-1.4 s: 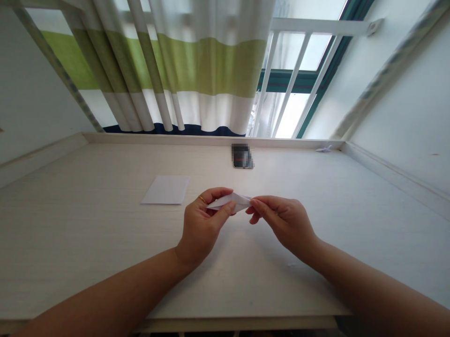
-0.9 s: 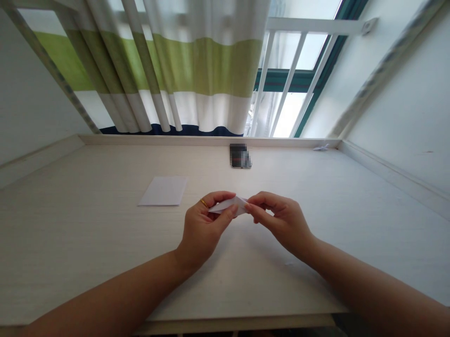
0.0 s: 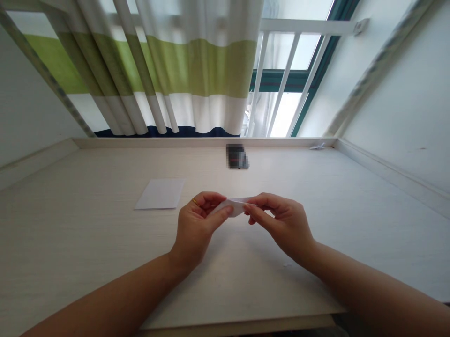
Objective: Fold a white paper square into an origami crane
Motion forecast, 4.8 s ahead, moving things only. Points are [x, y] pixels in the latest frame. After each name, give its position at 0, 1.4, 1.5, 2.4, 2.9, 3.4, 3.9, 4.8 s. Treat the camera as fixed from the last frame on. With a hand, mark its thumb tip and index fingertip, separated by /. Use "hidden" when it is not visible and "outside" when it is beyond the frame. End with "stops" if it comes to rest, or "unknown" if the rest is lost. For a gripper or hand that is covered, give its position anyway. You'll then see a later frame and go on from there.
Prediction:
folded white origami paper: [234, 207] [237, 217] [238, 217] [236, 224] [236, 226] [237, 226] [238, 235] [237, 236]
left hand: [233, 207]/[225, 199] [238, 208]/[237, 209] [238, 208]/[236, 208] [240, 211]/[235, 210] [242, 213]/[234, 210] [241, 210]/[236, 209] [246, 220]/[241, 214] [243, 217]/[243, 217]
right hand: [246, 206]/[244, 208] [253, 197]/[252, 211] [255, 194]/[257, 207] [248, 203]/[249, 210] [249, 199]/[256, 213] [244, 207]/[245, 210] [244, 210]/[243, 213] [245, 209]/[246, 219]

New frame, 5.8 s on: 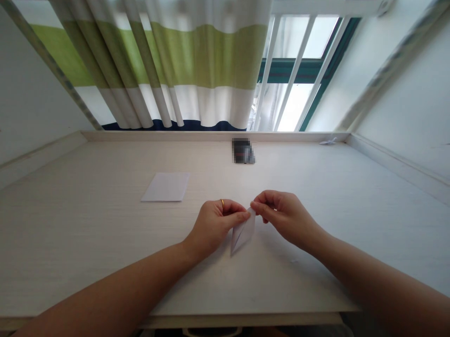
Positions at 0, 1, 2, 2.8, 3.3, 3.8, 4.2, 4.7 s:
folded white origami paper: [243, 231] [242, 233] [247, 217] [251, 222] [246, 210] [249, 219] stops
left hand: [251, 213]/[249, 213] [251, 209]/[248, 212] [250, 217]/[240, 196] [241, 230]/[242, 207] [244, 207]/[237, 189] [245, 209]/[235, 190] [244, 211]/[238, 195] [244, 210]/[237, 197]
right hand: [252, 202]/[255, 213] [250, 203]/[254, 215] [248, 202]/[252, 207] [246, 223]/[251, 220] [244, 213]/[257, 222] [247, 210]/[246, 220] [247, 210]/[249, 223] [247, 212]/[249, 225]

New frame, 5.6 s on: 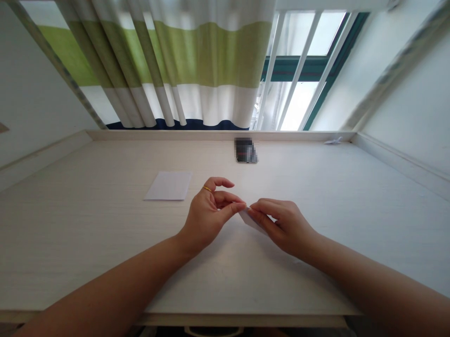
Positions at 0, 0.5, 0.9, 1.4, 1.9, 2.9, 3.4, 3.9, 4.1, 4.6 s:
left hand: [248, 204]/[233, 188] [239, 193]/[232, 185] [249, 205]/[233, 180] [245, 201]/[226, 179] [245, 204]/[228, 183] [249, 234]/[254, 221] [258, 269]/[250, 218] [242, 255]/[239, 218] [238, 246]/[235, 219] [231, 208]/[227, 213]
right hand: [252, 211]/[252, 221] [254, 211]/[254, 223] [251, 208]/[255, 225] [253, 211]/[252, 225] [249, 211]/[251, 225] [253, 215]/[251, 217] [251, 257]/[246, 214] [252, 248]/[252, 214] [254, 243]/[255, 215] [250, 226]/[256, 220]

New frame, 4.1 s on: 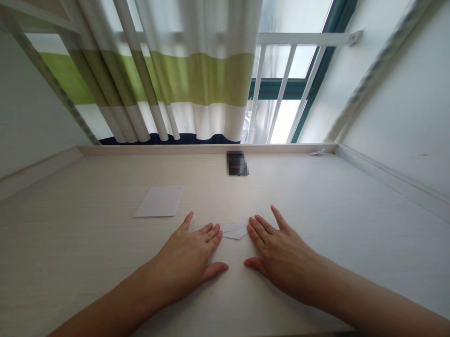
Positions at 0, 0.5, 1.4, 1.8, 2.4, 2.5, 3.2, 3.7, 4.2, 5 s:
left hand: [227, 262]/[226, 234] [221, 223]/[217, 228] [234, 234]/[237, 236] [234, 233]/[237, 236] [230, 236]/[233, 241] [232, 237]/[232, 242] [231, 232]/[231, 240] [231, 232]/[230, 239] [230, 230]/[228, 237] [229, 233]/[228, 223]
right hand: [244, 259]/[245, 229] [240, 240]/[247, 234] [239, 236]/[239, 238] [241, 235]/[236, 238] [245, 232]/[237, 237] [244, 232]/[237, 235] [242, 229]/[243, 236] [242, 229]/[242, 234] [242, 228]/[243, 233] [244, 230]/[242, 232]

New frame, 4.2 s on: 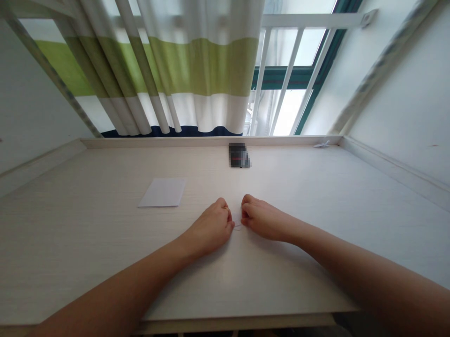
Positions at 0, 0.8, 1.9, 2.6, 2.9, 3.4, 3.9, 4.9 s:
folded white origami paper: [237, 221] [236, 221] [236, 222] [236, 221] [232, 226] [231, 235] [230, 237] [231, 228]
left hand: [233, 220]/[231, 226] [232, 222]/[231, 213] [232, 223]/[230, 214] [229, 220]/[236, 220] [227, 213]/[233, 214] [233, 222]/[234, 224] [231, 228]/[232, 229] [231, 220]/[233, 222]
right hand: [244, 218]/[245, 222] [247, 220]/[245, 222] [243, 223]/[244, 218] [249, 221]/[242, 227] [245, 249]/[245, 249] [244, 239]/[235, 235] [239, 238]/[238, 238] [237, 229]/[237, 233]

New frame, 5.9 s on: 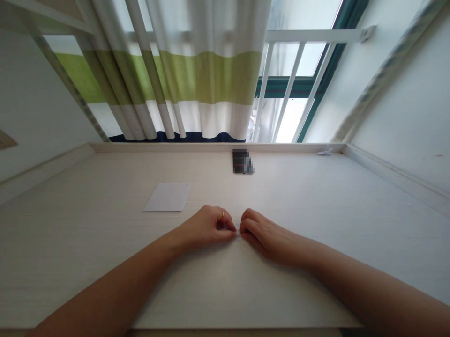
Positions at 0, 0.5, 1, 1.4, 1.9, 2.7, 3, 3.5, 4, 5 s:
right hand: [246, 233]/[243, 239] [243, 228]/[243, 236] [242, 227]/[241, 233] [243, 228]/[242, 232] [244, 229]/[244, 234] [244, 229]/[243, 234] [243, 230]/[240, 232] [245, 231]/[242, 234] [238, 230]/[246, 231] [246, 227]/[245, 225]

